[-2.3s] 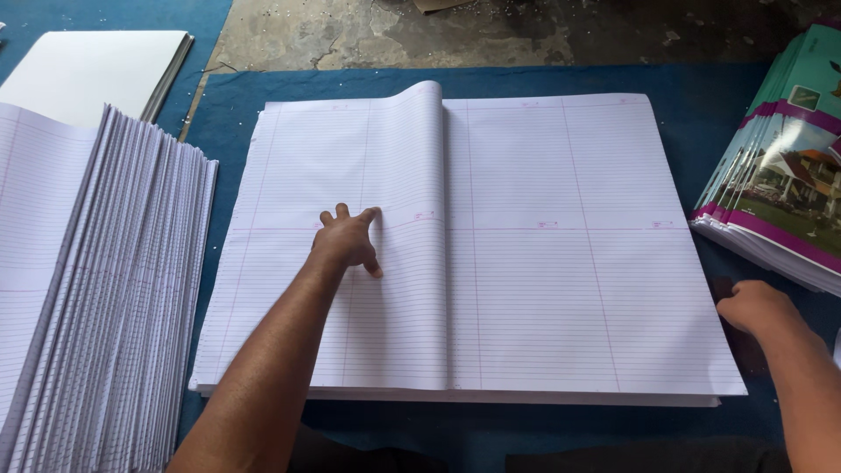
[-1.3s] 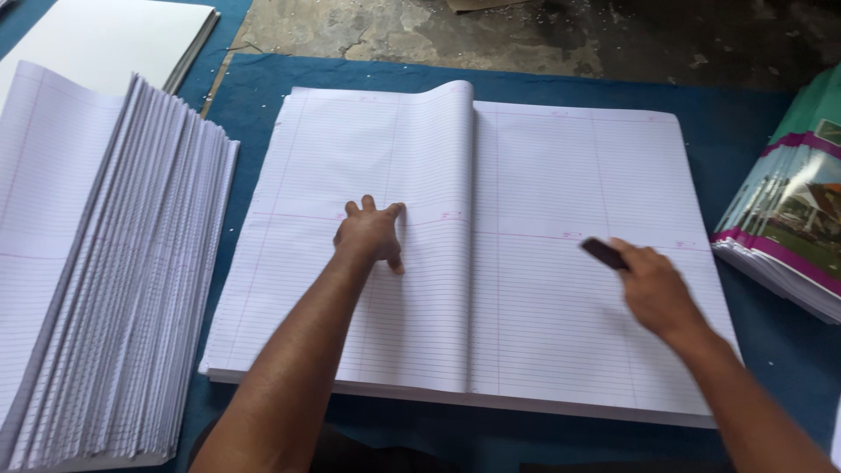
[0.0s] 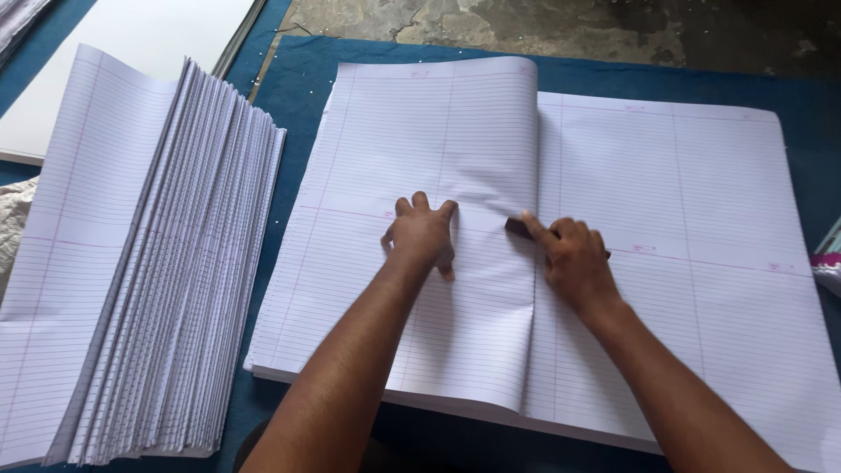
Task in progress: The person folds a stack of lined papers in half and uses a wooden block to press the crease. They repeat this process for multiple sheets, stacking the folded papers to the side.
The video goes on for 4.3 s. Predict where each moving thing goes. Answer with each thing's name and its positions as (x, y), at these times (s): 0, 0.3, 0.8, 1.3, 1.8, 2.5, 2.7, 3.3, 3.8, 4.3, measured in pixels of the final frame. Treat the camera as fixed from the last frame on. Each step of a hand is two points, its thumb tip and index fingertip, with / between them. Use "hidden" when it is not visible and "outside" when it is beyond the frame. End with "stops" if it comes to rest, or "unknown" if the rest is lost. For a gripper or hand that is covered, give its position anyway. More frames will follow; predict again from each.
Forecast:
dark wooden block: (556, 242) (559, 196) (563, 139) (569, 115) (565, 117) (552, 179) (546, 201) (549, 261) (550, 323) (558, 386)
left hand: (451, 282)/(453, 207) (452, 279)/(454, 206) (455, 275)/(457, 202) (454, 275)/(457, 199) (453, 276)/(455, 202) (450, 281)/(452, 206) (447, 280)/(451, 206) (443, 279)/(429, 236) (441, 278)/(431, 247) (439, 277)/(428, 248)
right hand: (554, 242)/(522, 215) (557, 199)/(529, 172) (555, 142)/(543, 112) (558, 119)/(558, 84) (554, 120)/(553, 85) (541, 183)/(525, 153) (537, 205)/(518, 175) (538, 267)/(512, 233) (537, 323)/(503, 296) (546, 385)/(504, 372)

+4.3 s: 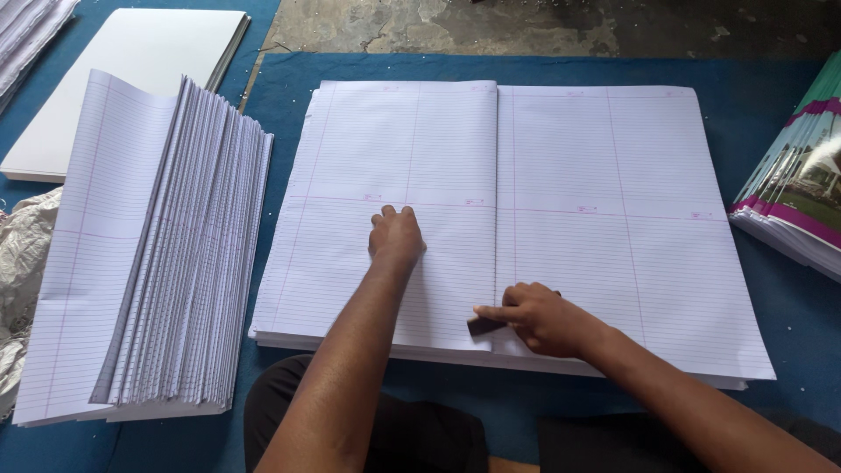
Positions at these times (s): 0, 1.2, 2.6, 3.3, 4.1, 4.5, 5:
dark wooden block: (515, 313) (617, 260) (612, 255) stops
folded bunch of lined sheets: (392, 210) (389, 211) (412, 201) (480, 208) (456, 206) (444, 210) (437, 206)
left hand: (418, 245)/(408, 222) (419, 248)/(406, 224) (333, 214)/(319, 205) (380, 223)/(381, 217) (379, 224)/(383, 218) (386, 224)/(384, 216) (394, 218)/(384, 213)
right hand: (510, 320)/(475, 313) (601, 259)/(607, 236) (503, 193)/(505, 210) (567, 189)/(573, 204) (498, 219)/(505, 195) (474, 223)/(497, 189) (444, 224)/(469, 188)

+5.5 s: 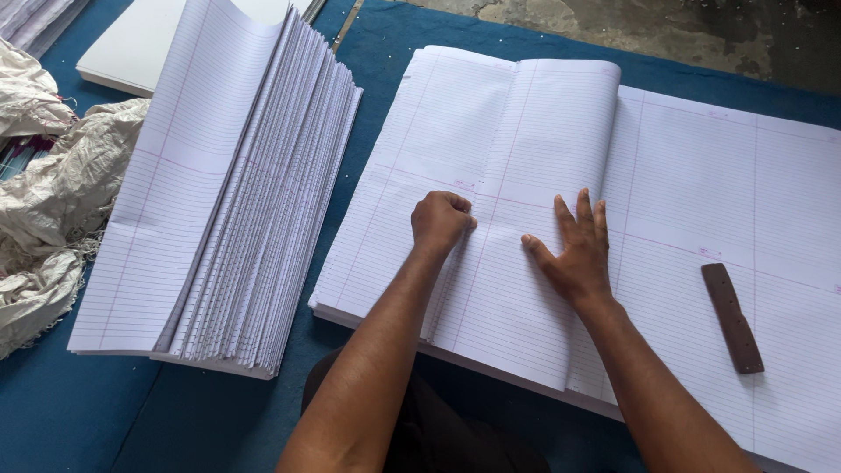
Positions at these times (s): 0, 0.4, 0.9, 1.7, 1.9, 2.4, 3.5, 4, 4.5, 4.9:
dark wooden block: (732, 318) (732, 318) (732, 318) (732, 318) (732, 318) (727, 321) (598, 260) (602, 271) (614, 208) (619, 158)
left hand: (475, 221)/(467, 209) (473, 222)/(467, 209) (470, 221)/(467, 211) (487, 213)/(487, 216) (492, 213)/(493, 215) (505, 254)/(498, 217) (501, 241)/(530, 186) (499, 239)/(539, 179) (498, 238)/(538, 181) (500, 217)/(537, 181)
right hand: (524, 241)/(561, 202) (519, 241)/(557, 203) (514, 243)/(553, 205) (520, 245)/(546, 213) (563, 232)/(574, 210) (693, 276)/(735, 261) (574, 266)/(561, 237) (572, 278)/(569, 250) (586, 212)/(588, 185) (596, 161)/(600, 137)

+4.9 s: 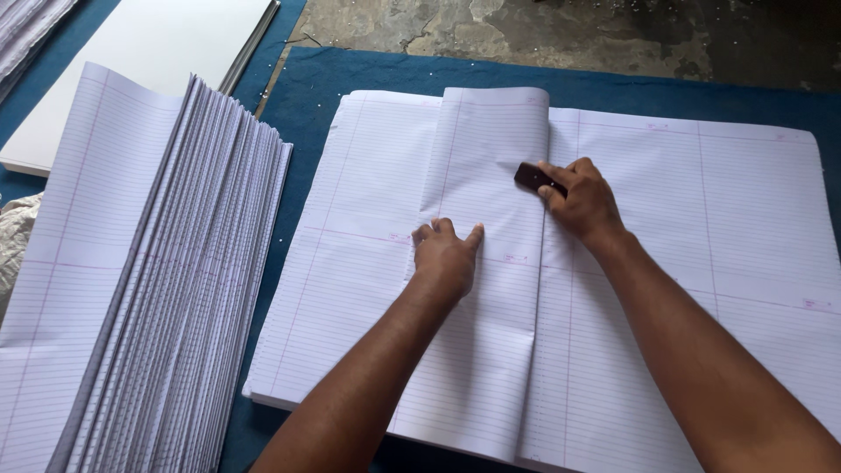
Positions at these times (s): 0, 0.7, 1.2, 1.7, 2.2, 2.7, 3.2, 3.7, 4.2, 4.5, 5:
dark wooden block: (561, 191) (566, 123) (568, 116) (569, 158) (573, 242) (577, 345) (577, 424) outside outside outside outside
left hand: (445, 268)/(481, 223) (442, 262)/(481, 221) (441, 263)/(479, 221) (439, 259)/(476, 220) (440, 276)/(447, 256) (438, 286)/(439, 276) (433, 294)/(435, 281) stops
right hand: (541, 192)/(543, 165) (548, 127)/(559, 105) (551, 119)/(565, 99) (545, 160)/(552, 133) (540, 230)/(543, 199) (532, 312)/(530, 278) (529, 372)/(519, 339) (536, 435)/(511, 401) outside/(517, 444) (574, 448)/(552, 409) (789, 363)/(779, 337)

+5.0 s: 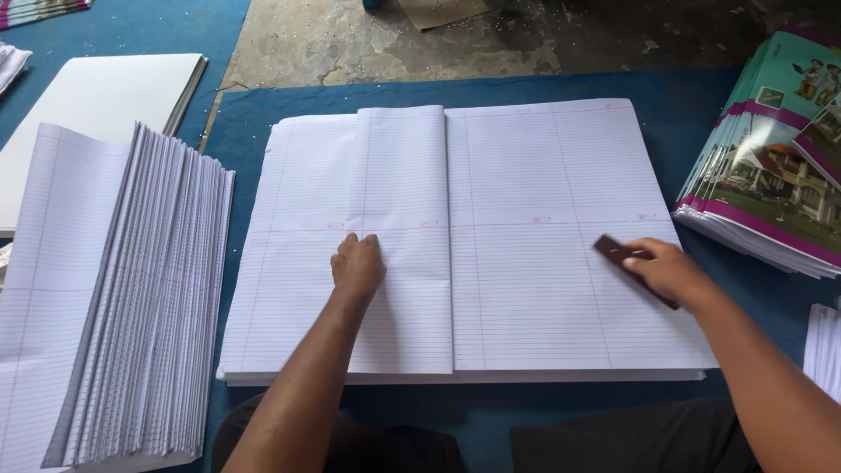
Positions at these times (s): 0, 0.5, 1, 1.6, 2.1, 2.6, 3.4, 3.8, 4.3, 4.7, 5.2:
dark wooden block: (639, 272) (725, 300) (718, 309) stops
folded bunch of lined sheets: (401, 234) (401, 233) (400, 234) (392, 230) (430, 212) (481, 212) (452, 231) (391, 220) (219, 213) (92, 249) (27, 281)
left hand: (371, 259)/(372, 250) (371, 256)/(373, 250) (412, 267)/(403, 240) (433, 257)/(415, 220) (450, 213)/(447, 195) (447, 189)/(444, 174) (414, 281)/(401, 251) (350, 265)/(342, 229) (189, 262)/(177, 222) (67, 301)/(36, 262) (6, 343)/outside
right hand: (628, 263)/(623, 250) (717, 288)/(720, 281) (698, 270)/(706, 265) (609, 239)/(615, 230) (553, 252)/(558, 237) (529, 230)/(519, 256) (484, 286)/(496, 252) (422, 277)/(434, 239) (258, 280)/(286, 227) (131, 328)/(171, 263) (62, 366)/(114, 295)

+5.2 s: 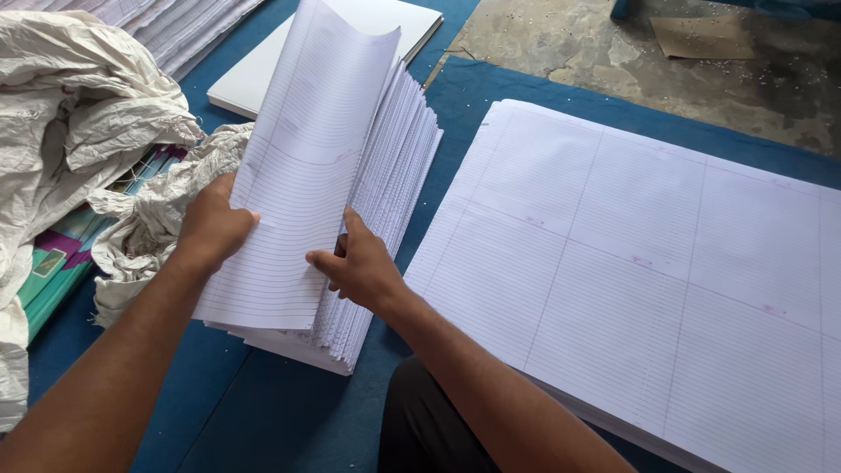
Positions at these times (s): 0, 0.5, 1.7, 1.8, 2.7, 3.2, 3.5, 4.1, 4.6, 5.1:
folded bunch of lined sheets: (300, 171) (302, 187) (301, 188) (299, 191) (300, 194) (294, 179) (294, 179) (294, 179) hidden hidden
left hand: (253, 216)/(246, 183) (260, 224)/(245, 197) (261, 227)/(244, 194) (262, 226)/(242, 192) (285, 191)/(269, 161) (454, 177)/(458, 157) (560, 266)/(560, 252) (662, 329)/(669, 318) (764, 361)/(768, 350) (803, 382)/(811, 364)
right hand: (308, 254)/(348, 208) (299, 264)/(344, 219) (277, 263)/(312, 228) (282, 266)/(324, 225) (374, 262)/(392, 213) (530, 268)/(532, 255) (615, 322)/(614, 295) (758, 370)/(754, 340) outside outside

